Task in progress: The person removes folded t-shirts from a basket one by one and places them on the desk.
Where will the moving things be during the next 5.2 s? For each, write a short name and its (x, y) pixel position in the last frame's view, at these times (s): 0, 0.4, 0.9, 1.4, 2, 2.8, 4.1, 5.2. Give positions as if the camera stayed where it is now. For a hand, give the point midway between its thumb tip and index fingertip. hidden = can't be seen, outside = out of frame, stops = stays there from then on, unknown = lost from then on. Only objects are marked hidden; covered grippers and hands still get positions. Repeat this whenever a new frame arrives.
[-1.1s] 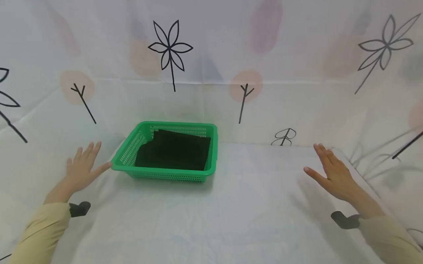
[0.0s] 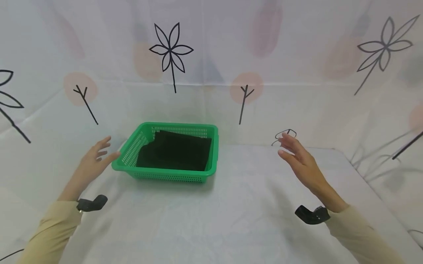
left hand: (119, 144) (121, 141) (123, 136) (129, 135) (138, 134) (144, 135) (149, 140) (153, 144)
right hand: (287, 143) (279, 140) (268, 135) (247, 134) (228, 133) (212, 136) (198, 146) (197, 150)

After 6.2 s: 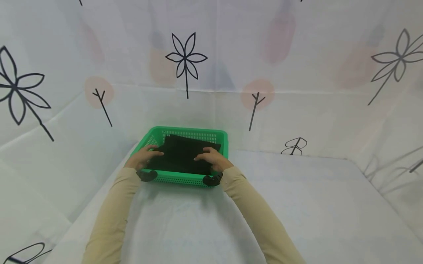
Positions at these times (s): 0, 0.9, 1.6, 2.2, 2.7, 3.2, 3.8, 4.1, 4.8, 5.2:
folded black t-shirt: (184, 156) (183, 156) (183, 156) (183, 156) (184, 155) (182, 152) (182, 149) (183, 147) (186, 146) (189, 145)
left hand: (165, 150) (167, 148) (169, 146) (170, 148) (169, 146) (166, 142) (164, 139) (164, 136) stops
right hand: (205, 154) (206, 149) (204, 148) (205, 153) (207, 150) (209, 145) (214, 141) (215, 139) (218, 136) (221, 135)

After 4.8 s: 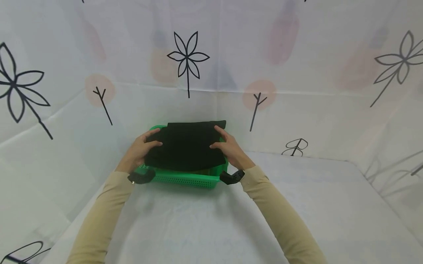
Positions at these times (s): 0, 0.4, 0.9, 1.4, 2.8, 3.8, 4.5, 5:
folded black t-shirt: (186, 146) (190, 145) (197, 145) (204, 144) (235, 143) (257, 147) (269, 152) (277, 157)
left hand: (165, 136) (167, 135) (173, 134) (180, 135) (208, 135) (230, 139) (242, 143) (251, 148)
right hand: (219, 136) (222, 135) (230, 134) (237, 133) (271, 133) (293, 138) (305, 144) (312, 149)

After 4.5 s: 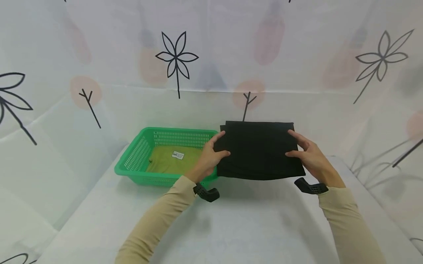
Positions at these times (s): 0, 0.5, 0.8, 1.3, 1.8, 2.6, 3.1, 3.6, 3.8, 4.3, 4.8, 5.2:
folded black t-shirt: (260, 150) (267, 154) (270, 158) (270, 165) (268, 170) (267, 173) (270, 174) stops
left hand: (234, 142) (242, 146) (246, 151) (250, 157) (248, 163) (246, 168) (251, 170) (250, 172) (249, 173) (249, 175) (251, 177) (251, 178)
right hand: (294, 141) (300, 146) (303, 150) (302, 158) (298, 163) (299, 171) (304, 173) (304, 175) (305, 176) (305, 177) (303, 176) (296, 177)

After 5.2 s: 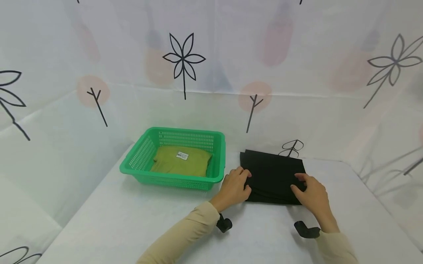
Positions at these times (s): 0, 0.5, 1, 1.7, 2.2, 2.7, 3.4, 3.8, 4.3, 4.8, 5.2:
left hand: (255, 181) (257, 180) (248, 174) (225, 164) (204, 153) (188, 142) (177, 132) (174, 129) (172, 128) (171, 130) (169, 134)
right hand: (301, 181) (290, 174) (273, 166) (258, 150) (244, 143) (232, 140) (224, 137) (219, 136) (213, 137) (210, 140) (208, 144)

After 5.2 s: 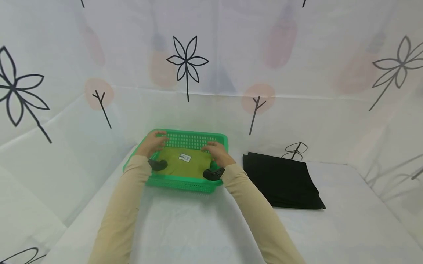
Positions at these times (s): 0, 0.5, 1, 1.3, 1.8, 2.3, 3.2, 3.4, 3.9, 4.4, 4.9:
folded olive-green t-shirt: (184, 164) (184, 164) (184, 164) (184, 164) (184, 164) (183, 163) (183, 164) (183, 163) (185, 161) (186, 155) (187, 151)
left hand: (172, 136) (171, 143) (176, 147) (173, 150) (173, 152) (175, 154) (175, 154) (175, 153) (176, 149) (176, 143) (176, 141)
right hand: (211, 146) (209, 152) (209, 156) (207, 156) (205, 157) (205, 159) (205, 157) (205, 156) (205, 152) (207, 147) (210, 142)

